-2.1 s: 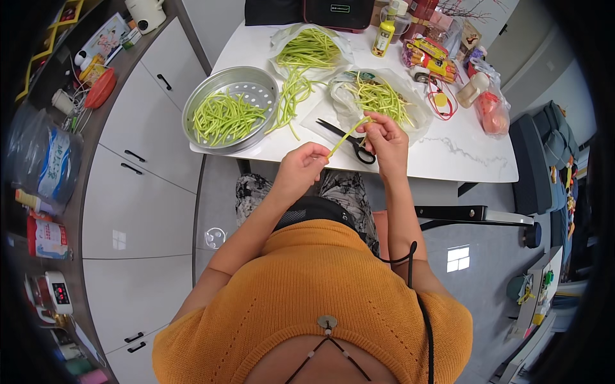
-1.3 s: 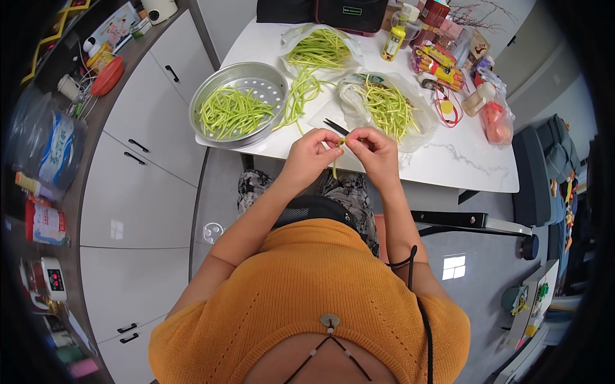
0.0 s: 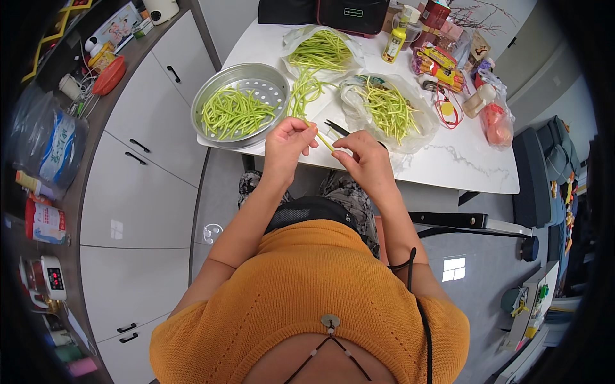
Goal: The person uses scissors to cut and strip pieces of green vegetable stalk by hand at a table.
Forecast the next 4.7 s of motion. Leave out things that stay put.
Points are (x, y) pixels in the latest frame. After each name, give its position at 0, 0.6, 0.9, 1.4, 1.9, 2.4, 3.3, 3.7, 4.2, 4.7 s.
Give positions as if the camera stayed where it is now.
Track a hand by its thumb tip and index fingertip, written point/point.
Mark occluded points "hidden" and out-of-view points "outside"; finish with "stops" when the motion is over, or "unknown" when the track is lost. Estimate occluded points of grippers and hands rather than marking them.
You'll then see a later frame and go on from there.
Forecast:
green vegetable stalk: (322, 138) (334, 144) (332, 147) (272, 118) (245, 111) hidden hidden hidden hidden hidden
thin green vegetable stalk: hidden hidden hidden (300, 125) (300, 125) (302, 127) (329, 136) (326, 145) (383, 133) (406, 122)
left hand: (314, 129)/(311, 127) (326, 145)/(326, 144) (325, 147)/(325, 143) (282, 119)/(280, 112) (251, 110)/(250, 105) (295, 143)/(296, 139) (322, 140)/(327, 139) (325, 148)/(328, 152) (319, 143)/(321, 142) (338, 136)/(336, 130)
right hand: (337, 154)/(339, 147) (357, 139)/(358, 137) (370, 130)/(371, 129) (398, 106)/(400, 97) (338, 132)/(338, 128) (313, 138)/(319, 137) (351, 157)/(355, 155) (349, 153)/(353, 151) (386, 127)/(386, 126) (406, 122)/(408, 118)

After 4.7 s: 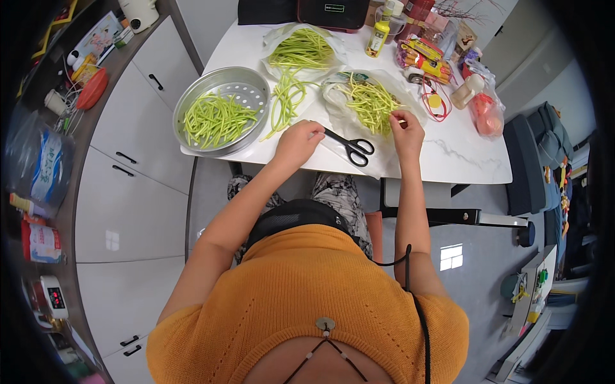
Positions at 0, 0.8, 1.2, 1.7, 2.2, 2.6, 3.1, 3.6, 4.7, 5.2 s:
green vegetable stalk: hidden hidden hidden hidden hidden (292, 103) (294, 93) (299, 100) (313, 142) (309, 141)
left hand: (322, 137)/(320, 131) (337, 129)/(334, 127) (335, 129)/(332, 127) (331, 125)/(330, 125) (321, 137)/(323, 129) (289, 132)/(284, 128) (287, 120)/(284, 118) (293, 128)/(297, 130) (307, 148)/(309, 141) (301, 144)/(303, 140)
right hand: (392, 118)/(394, 113) (391, 106)/(388, 97) (392, 111)/(391, 100) (372, 109)/(366, 100) (378, 106)/(378, 100) (375, 132)/(377, 127) (357, 148)/(356, 145) (341, 142)/(339, 137) (339, 133)/(337, 128) (339, 154)/(328, 142)

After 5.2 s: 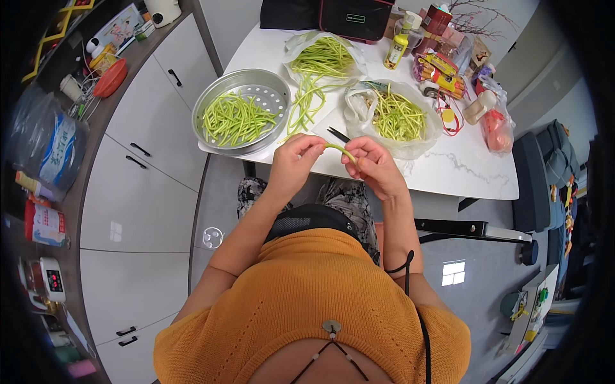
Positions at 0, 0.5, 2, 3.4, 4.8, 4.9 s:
green vegetable stalk: (329, 146) (338, 152) (342, 148) (333, 151) (293, 125) (292, 126)
left hand: (321, 148)/(323, 144) (329, 156)/(331, 153) (329, 155)/(331, 147) (321, 146)/(324, 146) (288, 126)/(292, 125) (285, 124)/(288, 124)
right hand: (358, 160)/(348, 148) (349, 165)/(343, 145) (361, 165)/(347, 142) (355, 167)/(354, 165) (366, 157)/(368, 154) (383, 144)/(384, 141)

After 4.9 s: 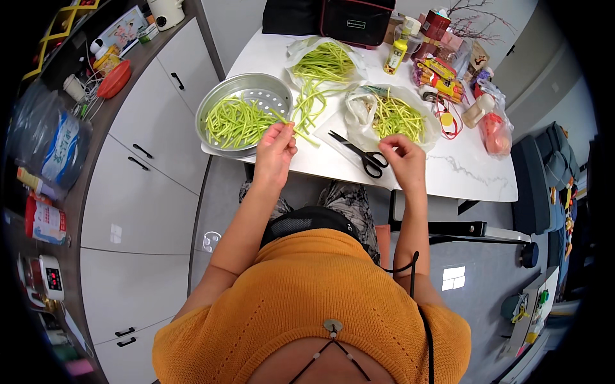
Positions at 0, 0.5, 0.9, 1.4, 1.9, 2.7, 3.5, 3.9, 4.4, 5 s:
green vegetable stalk: (294, 129) (298, 128) (317, 139) (321, 142) (340, 149) (349, 164) (318, 138) (253, 113) hidden hidden
left hand: (288, 127)/(290, 127) (292, 129)/(291, 123) (312, 142)/(313, 134) (311, 144)/(311, 133) (327, 159)/(330, 153) (338, 170)/(342, 166) (318, 152)/(323, 149) (254, 111)/(251, 106) (308, 132)/(312, 123) (306, 130)/(309, 122)
right hand: (383, 146)/(384, 144) (394, 128)/(395, 120) (342, 153)/(336, 158) (343, 160)/(342, 163) (353, 152)/(351, 137) (356, 152)/(353, 146) (341, 161)/(344, 159) (393, 129)/(398, 126) (384, 142)/(386, 134) (369, 149)/(369, 143)

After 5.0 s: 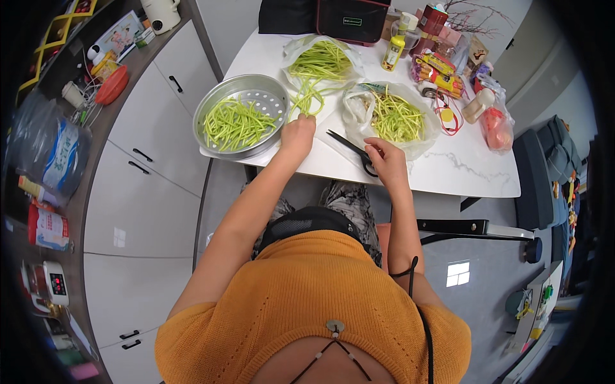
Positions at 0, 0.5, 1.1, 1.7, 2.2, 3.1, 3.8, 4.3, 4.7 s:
green vegetable stalk: hidden (311, 117) (323, 120) (336, 148) (344, 149) (346, 153) (337, 154) (340, 155) (352, 160)
left hand: (304, 130)/(307, 123) (306, 130)/(307, 127) (310, 137)/(307, 132) (316, 151)/(313, 147) (323, 151)/(319, 147) (336, 166)/(334, 161) (323, 158)/(324, 154) (328, 165)/(332, 163) (343, 170)/(346, 171)
right hand: (368, 148)/(368, 142) (361, 154)/(361, 148) (364, 149)/(361, 145) (359, 156)/(350, 145) (362, 175)/(344, 143) (357, 153)/(352, 147) (359, 155)/(356, 147) (354, 154)/(354, 152) (360, 147)/(358, 147)

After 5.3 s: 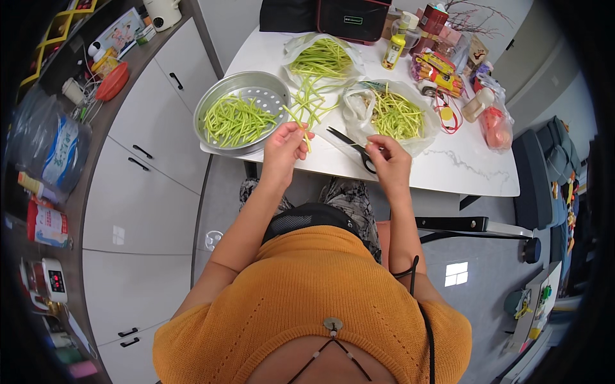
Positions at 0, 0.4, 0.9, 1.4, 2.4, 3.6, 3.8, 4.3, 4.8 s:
green vegetable stalk: (300, 125) (293, 120) (311, 138) (322, 135) (266, 117) hidden hidden hidden hidden
green vegetable stalk: hidden hidden hidden hidden (306, 111) (313, 104) (318, 109) (323, 120) (322, 131)
left hand: (301, 129)/(305, 126) (295, 126)/(299, 123) (308, 133)/(307, 132) (323, 144)/(324, 141) (265, 113)/(264, 100) (296, 114)/(299, 117) (289, 125)/(295, 128) (290, 133)/(295, 137) (286, 129)/(290, 135)
right hand: (369, 147)/(371, 140) (400, 121)/(402, 112) (337, 156)/(338, 146) (336, 159)/(336, 157) (349, 153)/(344, 156) (349, 156)/(344, 158) (362, 146)/(356, 148) (358, 141)/(360, 134) (344, 163)/(340, 155)

